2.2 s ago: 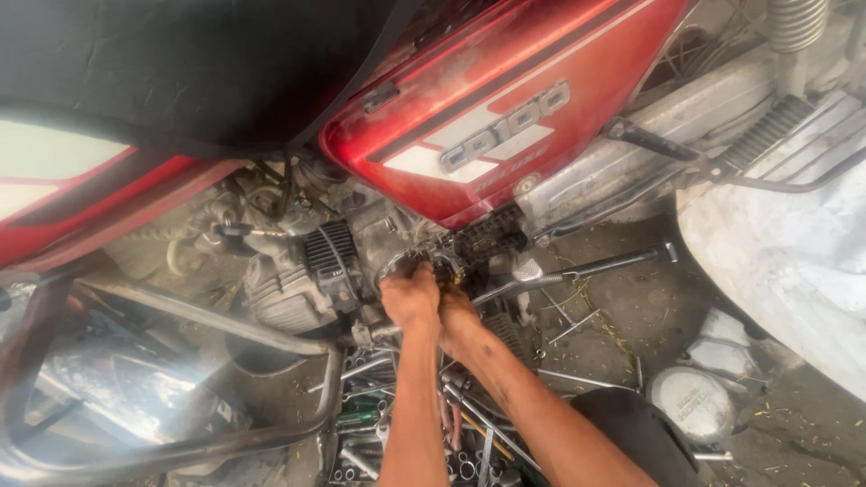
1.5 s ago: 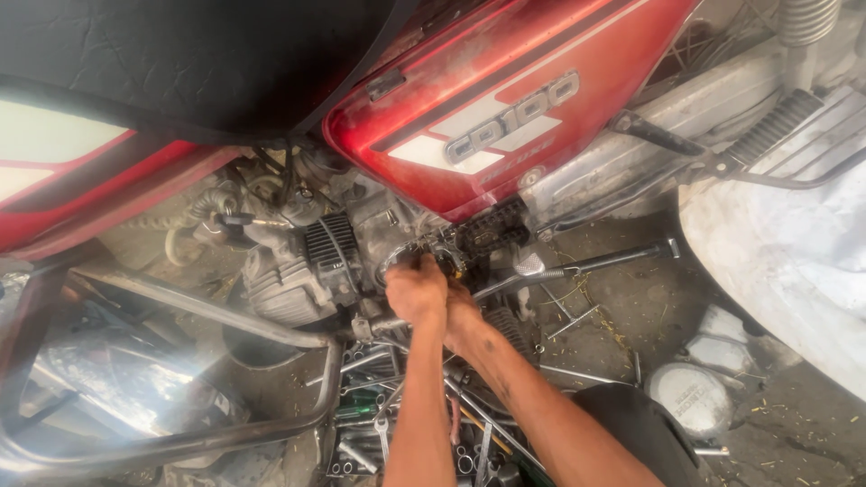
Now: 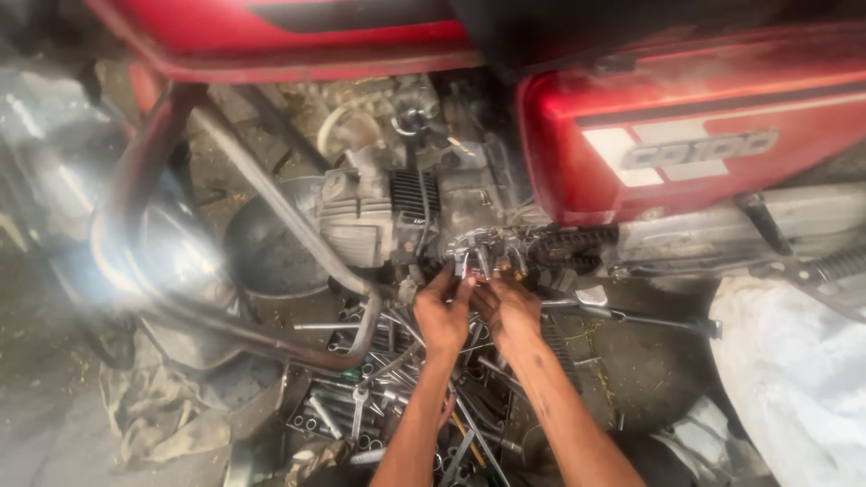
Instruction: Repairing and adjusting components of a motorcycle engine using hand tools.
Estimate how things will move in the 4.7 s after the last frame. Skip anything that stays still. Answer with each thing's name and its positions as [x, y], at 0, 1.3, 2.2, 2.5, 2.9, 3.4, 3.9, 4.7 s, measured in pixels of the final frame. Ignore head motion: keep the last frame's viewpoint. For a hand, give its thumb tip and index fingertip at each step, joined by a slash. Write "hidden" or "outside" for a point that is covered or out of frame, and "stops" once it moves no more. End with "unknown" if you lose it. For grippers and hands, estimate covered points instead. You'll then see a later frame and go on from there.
right hand: [496, 277]/[488, 271] [515, 262]/[514, 250] [487, 214]/[472, 203] [487, 209]/[478, 197] [476, 208]/[473, 201] [494, 312]/[498, 300] [500, 296]/[502, 287] [502, 286]/[504, 288]

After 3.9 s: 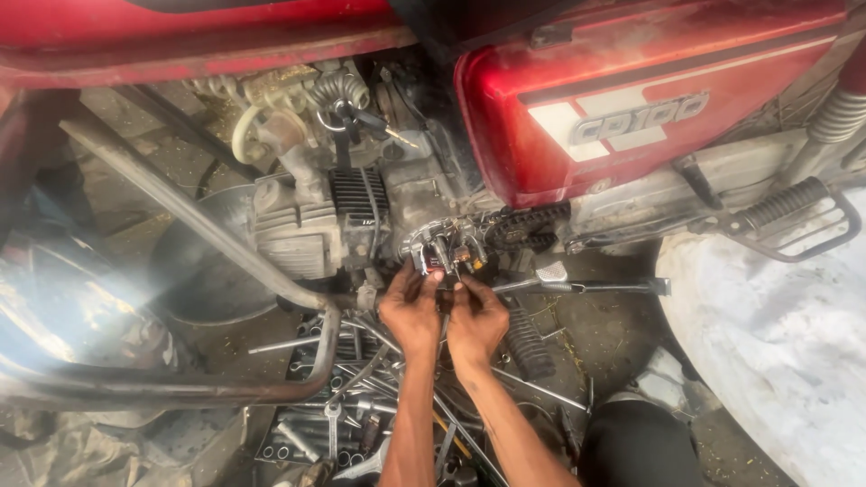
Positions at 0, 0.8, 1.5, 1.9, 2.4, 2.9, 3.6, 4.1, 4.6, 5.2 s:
left hand: [439, 274]/[414, 256] [439, 276]/[409, 255] [437, 275]/[410, 256] [441, 273]/[406, 251] [442, 272]/[421, 259] [437, 270]/[423, 272] [433, 265]/[421, 263] stops

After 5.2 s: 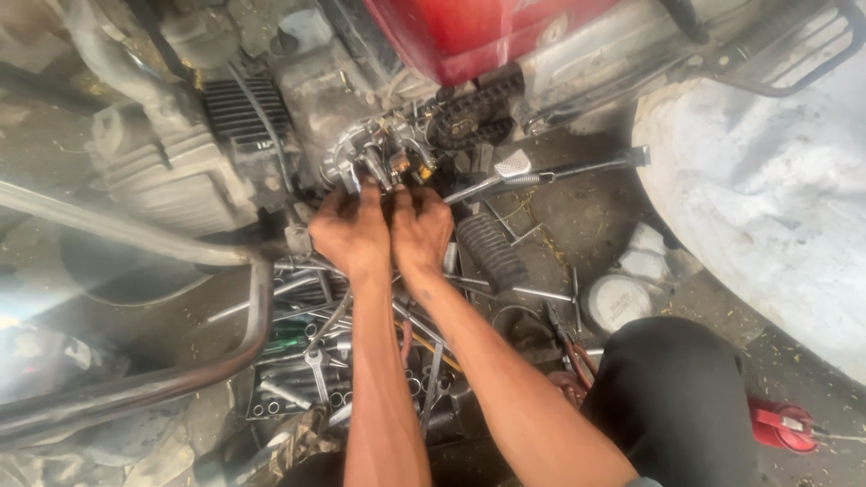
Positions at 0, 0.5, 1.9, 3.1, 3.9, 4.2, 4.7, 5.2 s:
long screwdriver with yellow shaft and green handle: [453, 365] [453, 365] [453, 365] [453, 365] [453, 365] [453, 365] [452, 363] [463, 333]
left hand: [368, 180]/[350, 182] [368, 191]/[334, 171] [357, 195]/[324, 171] [355, 197]/[332, 176] [357, 197]/[335, 175] [368, 195]/[331, 170] [367, 188]/[332, 165] [369, 187]/[335, 165]
right hand: [403, 186]/[403, 196] [401, 177]/[400, 197] [335, 158]/[329, 135] [338, 197]/[334, 182] [349, 200]/[353, 184] [470, 381]/[459, 364] [475, 392]/[471, 361] [487, 394]/[489, 351]

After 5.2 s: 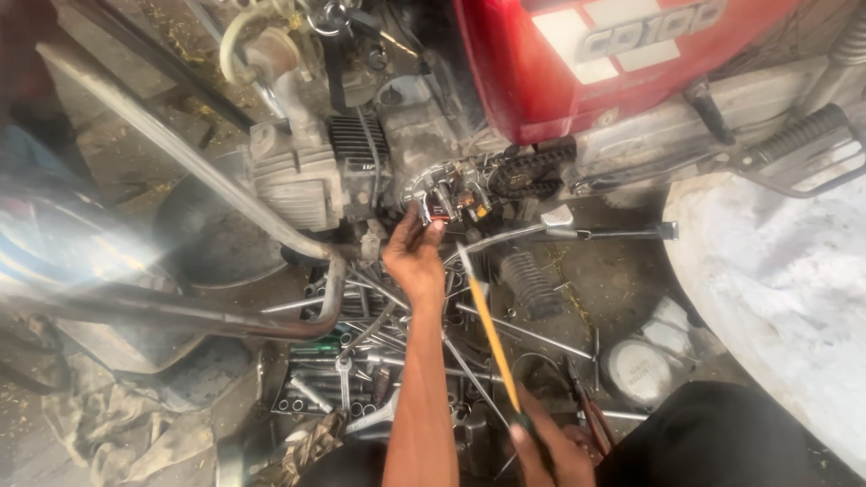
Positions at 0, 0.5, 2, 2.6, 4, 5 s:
long screwdriver with yellow shaft and green handle: [502, 363] [480, 330] [467, 333] stops
left hand: [439, 225]/[415, 204] [441, 228]/[415, 205] [437, 227]/[414, 207] [419, 227]/[416, 209] [437, 230]/[414, 208] [437, 229]/[413, 208]
right hand: [516, 426]/[522, 386] [497, 381]/[499, 347] [505, 365]/[479, 387] [497, 367]/[483, 385] [493, 362]/[481, 388] [489, 366]/[477, 385]

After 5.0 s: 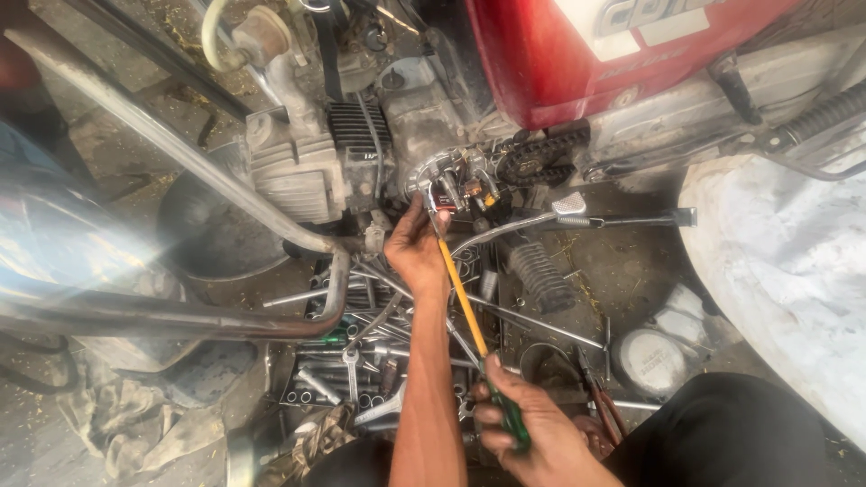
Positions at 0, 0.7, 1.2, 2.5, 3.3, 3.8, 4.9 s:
long screwdriver with yellow shaft and green handle: [476, 333] [474, 332] [475, 331] [475, 331] [476, 329] [480, 326] [520, 323]
left hand: [445, 216]/[419, 194] [445, 217]/[419, 194] [439, 217]/[416, 197] [443, 218]/[418, 195] [436, 217]/[416, 195] [439, 217]/[416, 195] [477, 234]/[469, 213]
right hand: [500, 358]/[488, 378] [497, 361]/[484, 378] [507, 358]/[475, 384] [499, 353]/[478, 378] [508, 355]/[478, 385] [516, 340]/[481, 364] [533, 374]/[547, 353]

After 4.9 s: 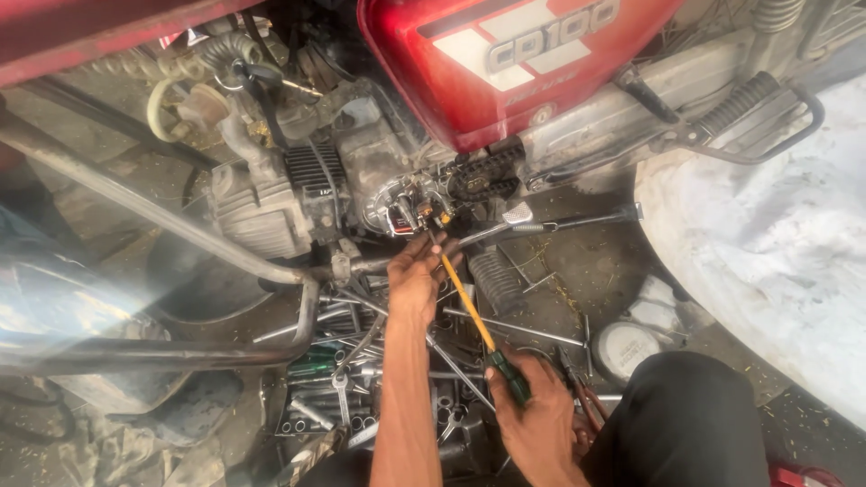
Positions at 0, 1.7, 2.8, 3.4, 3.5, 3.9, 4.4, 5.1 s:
left hand: [437, 250]/[430, 232] [460, 263]/[452, 255] [451, 259]/[444, 240] [450, 256]/[431, 234] [452, 253]/[430, 233] [448, 254]/[432, 235] [452, 253]/[431, 236] [446, 258]/[430, 239]
right hand: [492, 372]/[505, 352] [518, 357]/[495, 364] [534, 358]/[502, 363] [522, 366]/[504, 356] [508, 374]/[521, 347] [508, 362]/[510, 345] [525, 363]/[504, 375] [508, 355]/[508, 349]

